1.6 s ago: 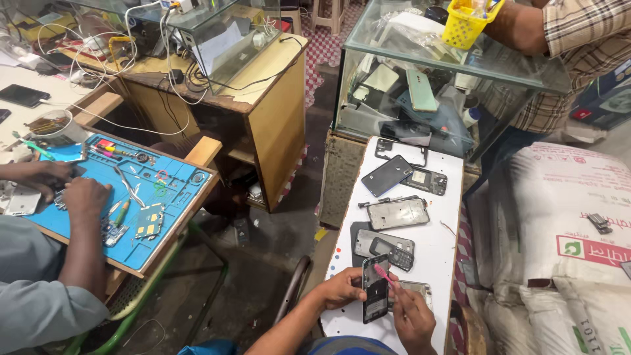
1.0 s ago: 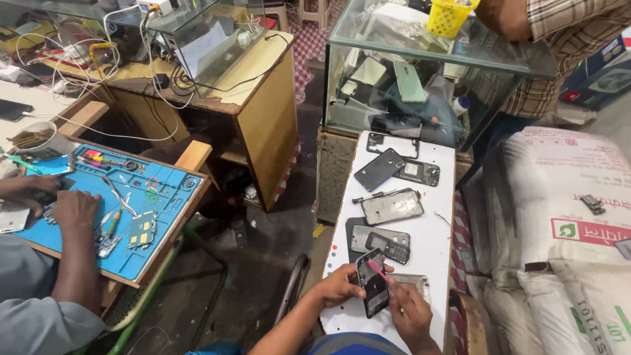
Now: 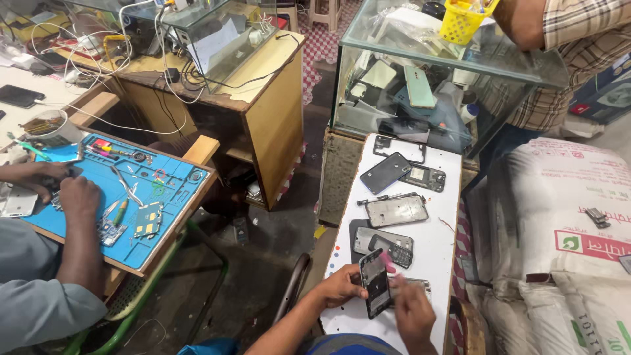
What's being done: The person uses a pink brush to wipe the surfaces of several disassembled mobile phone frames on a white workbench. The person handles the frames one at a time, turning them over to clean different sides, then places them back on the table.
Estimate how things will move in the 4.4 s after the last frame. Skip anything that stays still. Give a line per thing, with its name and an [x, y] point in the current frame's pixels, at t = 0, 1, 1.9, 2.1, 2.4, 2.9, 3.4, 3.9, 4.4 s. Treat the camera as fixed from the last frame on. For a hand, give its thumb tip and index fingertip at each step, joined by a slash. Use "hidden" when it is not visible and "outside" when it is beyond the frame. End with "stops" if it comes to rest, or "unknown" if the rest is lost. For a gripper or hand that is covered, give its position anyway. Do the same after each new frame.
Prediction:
left hand: [369, 297]/[383, 273] [364, 289]/[385, 269] [367, 290]/[387, 269] [368, 290]/[390, 269] [368, 289]/[388, 268] [365, 284]/[386, 270] [362, 280]/[386, 268] stops
right hand: [399, 289]/[401, 275] [399, 289]/[400, 272] [396, 290]/[395, 277] [401, 286]/[404, 270] [400, 288]/[401, 270] [398, 286]/[400, 268] [395, 289]/[395, 281] [392, 292]/[392, 275] [389, 296]/[389, 280]

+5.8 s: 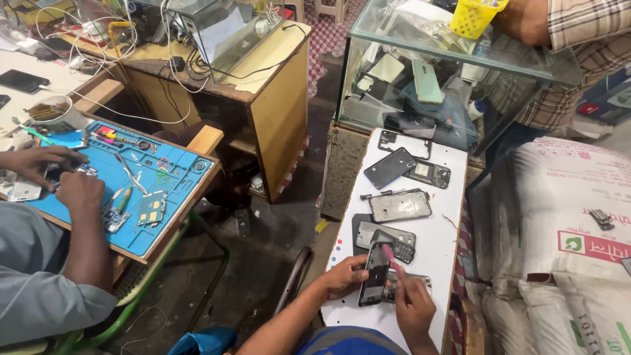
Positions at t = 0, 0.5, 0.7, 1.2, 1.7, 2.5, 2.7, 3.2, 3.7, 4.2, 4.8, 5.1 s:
black phone frame: [375, 274] [374, 274] [375, 276] [376, 276] [378, 277] [377, 276] [377, 278] [391, 272] [424, 266] stops
pink toothbrush: [397, 268] [390, 276] [396, 271] [397, 272] [396, 271] [423, 285] [438, 297] [419, 307] [443, 299] [442, 285] [442, 290] [443, 291]
left hand: [366, 275]/[386, 265] [363, 274]/[386, 263] [366, 279]/[387, 265] [366, 278]/[387, 266] [368, 278]/[387, 268] [366, 279]/[390, 263] [365, 280]/[389, 260] [401, 283]/[382, 246] [393, 283]/[384, 257] outside outside outside
right hand: [399, 283]/[401, 265] [393, 286]/[393, 271] [395, 285]/[397, 269] [397, 287]/[399, 268] [398, 286]/[400, 269] [425, 291]/[421, 274] [429, 299]/[436, 281] [399, 305]/[408, 283] [433, 288]/[437, 281] stops

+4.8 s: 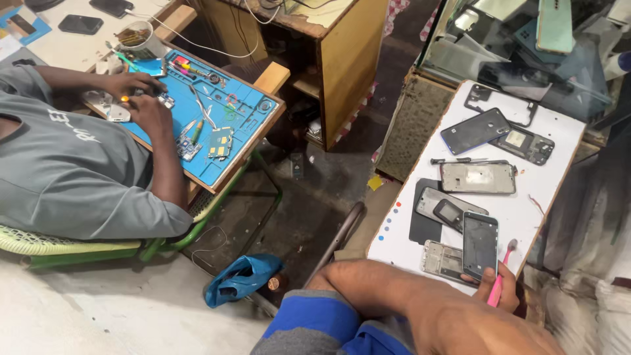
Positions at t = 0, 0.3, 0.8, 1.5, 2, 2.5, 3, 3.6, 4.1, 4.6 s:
left hand: outside outside outside outside [514, 340]/[523, 301] unknown

